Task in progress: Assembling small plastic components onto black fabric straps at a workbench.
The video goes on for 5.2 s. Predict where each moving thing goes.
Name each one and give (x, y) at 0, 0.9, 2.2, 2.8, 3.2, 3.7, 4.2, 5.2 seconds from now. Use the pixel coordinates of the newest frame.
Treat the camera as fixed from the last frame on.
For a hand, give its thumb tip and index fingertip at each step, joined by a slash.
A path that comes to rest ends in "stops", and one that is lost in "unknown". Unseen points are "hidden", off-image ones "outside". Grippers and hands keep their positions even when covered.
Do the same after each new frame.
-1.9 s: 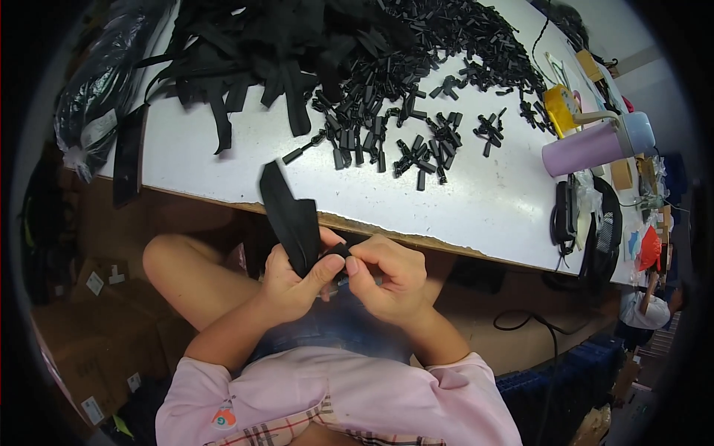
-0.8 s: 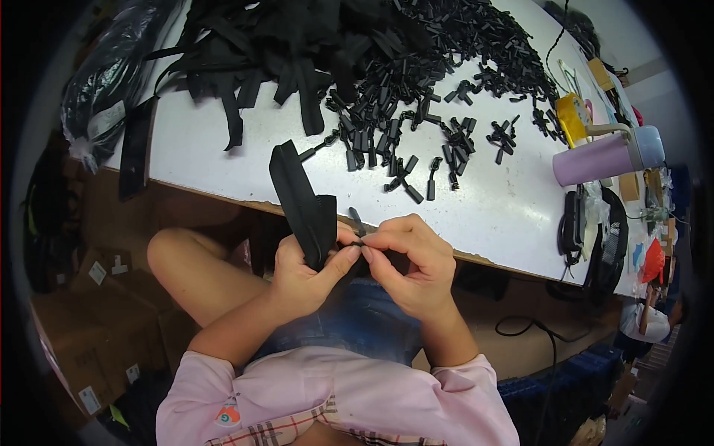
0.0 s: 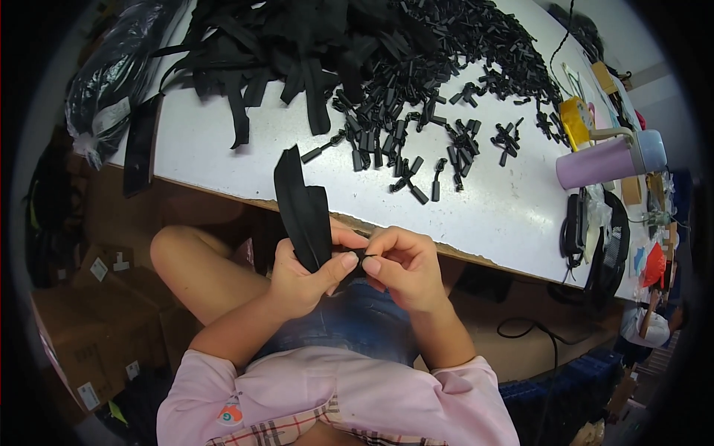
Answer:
small bunch of black zipper straps: (306, 219) (306, 218) (295, 249) (303, 244) (284, 263) (380, 254) (330, 231) (313, 222)
left hand: (352, 259)/(355, 243) (351, 256)/(358, 243) (358, 296)/(354, 289) (360, 282)/(355, 271) (359, 288)/(356, 282) (369, 297)/(364, 284) (350, 254)/(353, 253) (349, 238)/(349, 233)
right hand: (369, 264)/(368, 257) (364, 260)/(363, 253) (366, 298)/(365, 285) (373, 281)/(370, 267) (361, 296)/(362, 283) (397, 236)/(387, 215) (357, 266)/(359, 253) (397, 200)/(396, 190)

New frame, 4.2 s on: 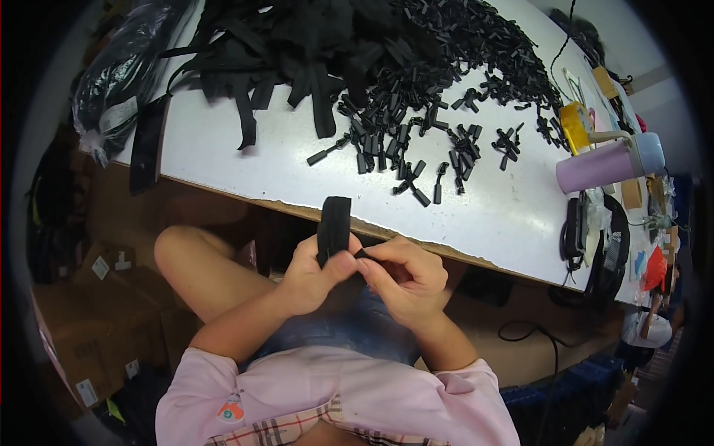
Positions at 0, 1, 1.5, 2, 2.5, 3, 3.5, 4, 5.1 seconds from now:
small bunch of black zipper straps: (334, 232) (317, 223) (330, 227) (313, 225) (314, 227) (322, 234) (321, 239) (316, 213) (316, 222)
black zipper slider: (402, 186) (401, 186) (367, 215) (367, 235) (365, 234) (363, 234) (362, 233) hidden hidden
left hand: (353, 255)/(356, 254) (352, 239)/(353, 235) (356, 248)/(357, 238) (357, 242)/(357, 224) (358, 249)/(361, 233) (359, 258)/(368, 244) (357, 260)/(366, 245) (340, 226)/(344, 225) (345, 241)/(349, 230)
right hand: (360, 267)/(363, 253) (400, 202)/(399, 192) (379, 248)/(373, 234) (368, 248)/(371, 242) (366, 253)/(365, 249) (366, 261)/(368, 260) (367, 265)/(363, 258) (344, 278)/(354, 259) (407, 226)/(418, 208)

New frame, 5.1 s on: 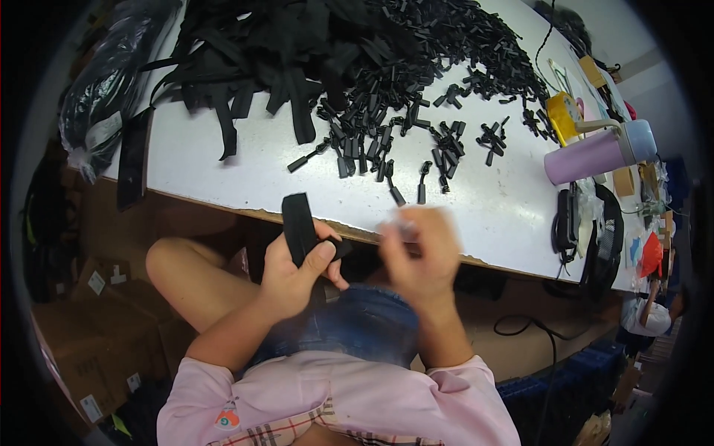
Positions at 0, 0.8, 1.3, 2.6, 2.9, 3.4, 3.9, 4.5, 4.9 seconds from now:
small bunch of black zipper straps: (300, 229) (325, 244) (303, 237) (307, 242) (297, 231) (282, 217) (148, 192) (146, 179) hidden
black zipper slider: (406, 231) (361, 237) (358, 245) hidden (354, 245) hidden hidden hidden hidden
left hand: (330, 247)/(333, 236) (349, 260)/(346, 250) (343, 258)/(347, 240) (348, 257)/(349, 241) (341, 256)/(346, 245) (311, 227)/(317, 229) (159, 181)/(180, 176) (160, 169)/(182, 165) (263, 121)/(250, 69)
right hand: (392, 228)/(402, 209) (369, 260)/(366, 247) (360, 255)/(364, 247) (354, 260)/(358, 255) (357, 260)/(358, 255) (329, 278)/(334, 266) (209, 174)/(233, 93) (244, 90)/(247, 54) (277, 115)/(264, 74)

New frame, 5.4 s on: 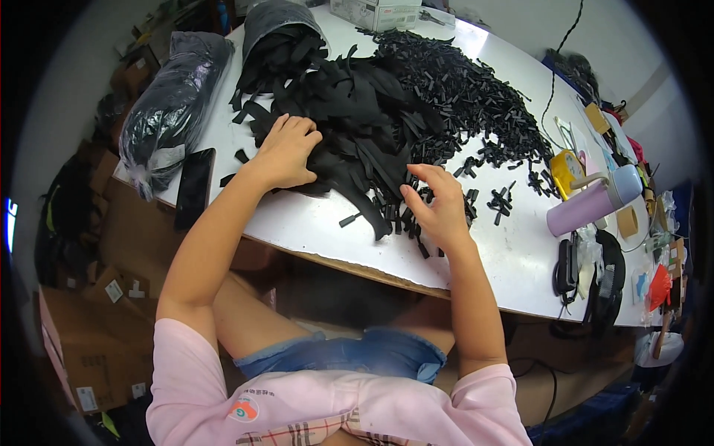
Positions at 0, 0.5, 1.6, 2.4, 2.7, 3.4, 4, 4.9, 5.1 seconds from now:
loose heap of black zipper straps: (344, 132) (346, 132) (335, 165) stops
thick bundle of black zipper straps: hidden (301, 66) (355, 91) (373, 46) (395, 75) (420, 107) (360, 111) (353, 117) (355, 120)
left hand: (308, 165)/(316, 139) (311, 87)/(306, 81) (324, 86)/(313, 70) (387, 39)/(380, 40) (380, 23)/(378, 26) (449, 102)/(436, 90) (358, 53)/(368, 57) (336, 78)/(352, 79) (347, 90)/(363, 88)
right hand: (409, 187)/(414, 170) (413, 185)/(415, 171) (518, 93)/(509, 84) (395, 43)/(373, 37) (416, 40)/(385, 39) (439, 51)/(419, 45) (409, 115)/(355, 117) (467, 38)/(450, 31) (363, 89)/(366, 85)

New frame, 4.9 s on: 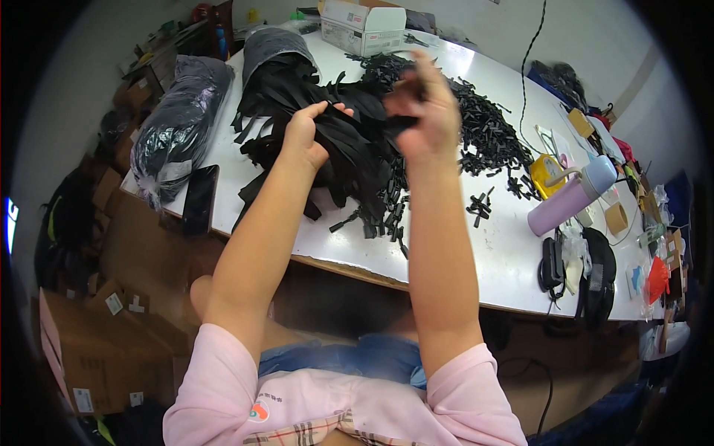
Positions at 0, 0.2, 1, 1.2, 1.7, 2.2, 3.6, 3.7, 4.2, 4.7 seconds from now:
thick bundle of black zipper straps: (340, 136) (341, 138) (338, 127) (334, 129) (328, 129) (327, 132) (328, 128) (332, 131) stops
left hand: (325, 102)/(338, 102) (334, 112)/(348, 109) (307, 97)/(325, 95) (294, 102)/(313, 97) (289, 105)/(312, 97) (279, 119)/(299, 107) (290, 93)/(303, 93) (292, 94)/(305, 93) (331, 109)/(332, 93) (328, 107)/(331, 88)
right hand: (429, 60)/(415, 55) (348, 111)/(350, 107) (370, 173)/(393, 132) (375, 175)/(399, 134) (367, 177)/(369, 149) (394, 151)/(395, 147) (409, 151)/(385, 145) (401, 155)/(370, 147) (382, 149)/(366, 137) (417, 150)/(398, 138)

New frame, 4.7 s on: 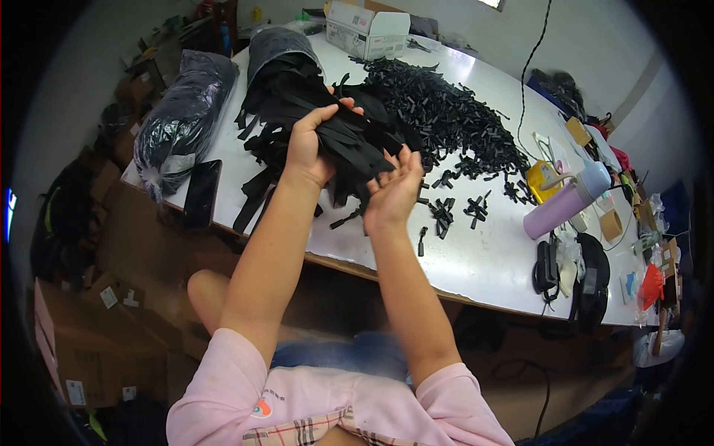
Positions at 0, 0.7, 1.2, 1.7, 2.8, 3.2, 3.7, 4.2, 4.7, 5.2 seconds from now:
thick bundle of black zipper straps: (337, 134) (332, 129) (329, 140) (350, 127) (347, 257) (332, 246) (353, 268) (354, 277) (339, 256) (343, 270)
few black zipper straps: hidden hidden hidden hidden (406, 222) (406, 274) (385, 244) (458, 269) (465, 258) (367, 237)
left hand: (333, 107)/(336, 88) (360, 145)/(365, 123) (358, 163)/(364, 157) (382, 145)/(385, 155) (360, 292)/(369, 287) (350, 260)/(361, 264) (368, 304)/(367, 294) (361, 305)/(362, 301) (353, 288)/(358, 282) (340, 250)/(372, 255)
right hand: (417, 150)/(399, 139) (394, 150)/(391, 131) (425, 167)/(422, 180) (386, 138)/(378, 145) (394, 215)/(374, 214) (383, 272)/(359, 263) (376, 244)/(363, 237) (487, 221)/(471, 206) (524, 232)/(494, 238) (357, 238)/(349, 237)

